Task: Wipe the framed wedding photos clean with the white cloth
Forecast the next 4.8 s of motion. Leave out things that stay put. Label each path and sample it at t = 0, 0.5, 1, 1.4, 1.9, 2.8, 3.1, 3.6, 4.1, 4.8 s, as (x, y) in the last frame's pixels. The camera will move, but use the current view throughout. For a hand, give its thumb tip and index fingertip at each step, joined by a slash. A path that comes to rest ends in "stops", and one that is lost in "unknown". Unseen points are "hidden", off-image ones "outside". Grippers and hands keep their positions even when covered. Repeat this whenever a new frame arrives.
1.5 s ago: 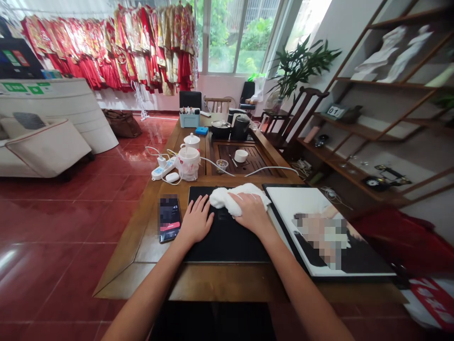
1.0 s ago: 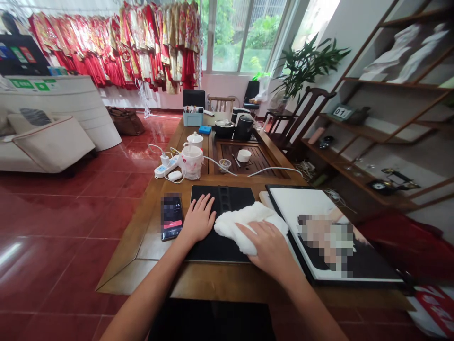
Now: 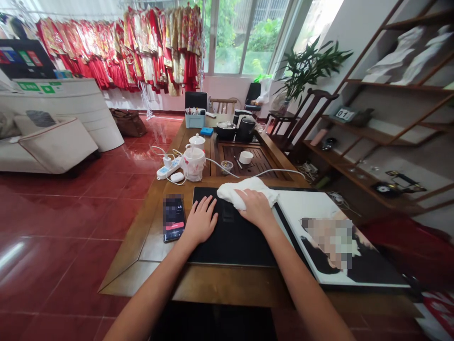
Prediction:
white cloth: (246, 193) (254, 219) (263, 249) (246, 196) (242, 205) (262, 250) (248, 200) (241, 206) (256, 240) (239, 193)
right hand: (240, 206)/(236, 192) (255, 244)/(240, 221) (274, 281)/(245, 251) (248, 210)/(239, 189) (241, 223)/(225, 206) (275, 278)/(245, 249) (251, 217)/(236, 195) (238, 229)/(223, 209) (256, 274)/(234, 247) (237, 210)/(223, 191)

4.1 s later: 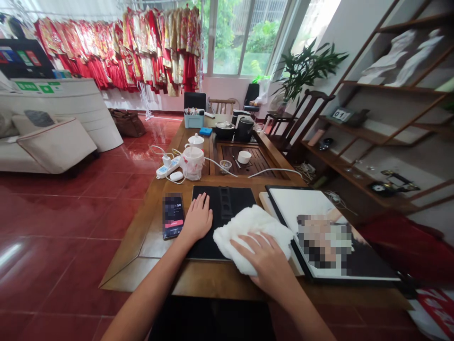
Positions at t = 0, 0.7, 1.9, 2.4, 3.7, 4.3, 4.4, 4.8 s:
white cloth: (253, 236) (237, 191) (253, 220) (242, 198) (245, 194) (264, 241) (264, 241) (245, 194)
right hand: (253, 268)/(231, 242) (235, 207)/(221, 188) (263, 244)/(238, 220) (240, 217)/(225, 198) (239, 206)/(230, 191) (265, 261)/(241, 238) (267, 259)/(244, 237) (246, 209)/(236, 188)

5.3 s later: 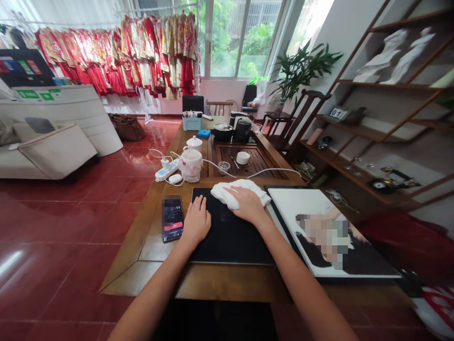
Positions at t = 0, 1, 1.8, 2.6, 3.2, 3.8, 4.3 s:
white cloth: (240, 193) (263, 250) (237, 195) (263, 248) (236, 196) (249, 225) (247, 205)
right hand: (232, 206)/(225, 188) (271, 279)/(239, 251) (235, 210)/(219, 193) (267, 277)/(240, 250) (233, 212)/(220, 195) (249, 252)/(228, 228) (250, 223)/(233, 201)

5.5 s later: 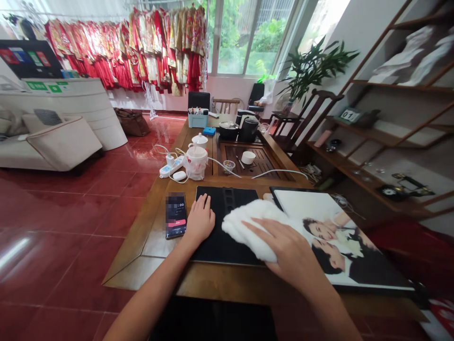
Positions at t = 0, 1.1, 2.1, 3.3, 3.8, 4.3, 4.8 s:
white cloth: (261, 226) (258, 234) (244, 199) (246, 197) (261, 244) (249, 198) (243, 198)
right hand: (273, 253)/(244, 223) (264, 268)/(236, 239) (243, 219)/(226, 202) (246, 217)/(229, 200) (270, 280)/(239, 253) (251, 215)/(237, 195) (243, 218)/(227, 199)

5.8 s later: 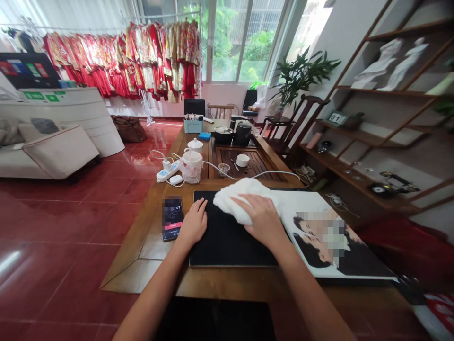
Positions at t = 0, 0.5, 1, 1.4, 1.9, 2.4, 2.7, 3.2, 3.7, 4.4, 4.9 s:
white cloth: (245, 199) (230, 200) (250, 243) (248, 216) (236, 195) (246, 228) (256, 249) (236, 194) (245, 221) (248, 200) (241, 207)
right hand: (249, 219)/(232, 199) (228, 217)/(214, 207) (249, 272)/(228, 253) (250, 238)/(231, 219) (233, 213)/(219, 198) (244, 255)/(225, 233) (262, 280)/(234, 255) (238, 209)/(224, 191) (243, 248)/(225, 227) (252, 219)/(241, 196) (239, 229)/(223, 211)

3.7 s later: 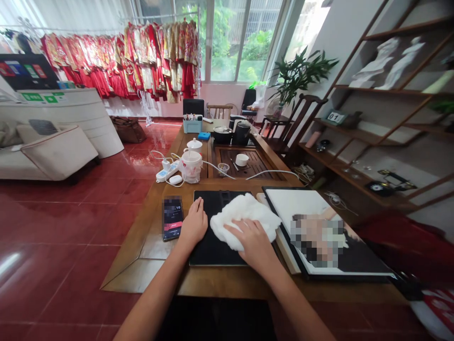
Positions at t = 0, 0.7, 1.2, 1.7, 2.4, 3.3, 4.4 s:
white cloth: (245, 220) (248, 199) (240, 206) (256, 247) (238, 197) (263, 243) (334, 226)
right hand: (243, 247)/(224, 226) (252, 218)/(240, 195) (239, 228)/(222, 210) (262, 276)/(234, 251) (237, 215)/(222, 198) (268, 263)/(250, 246) (309, 253)/(311, 226)

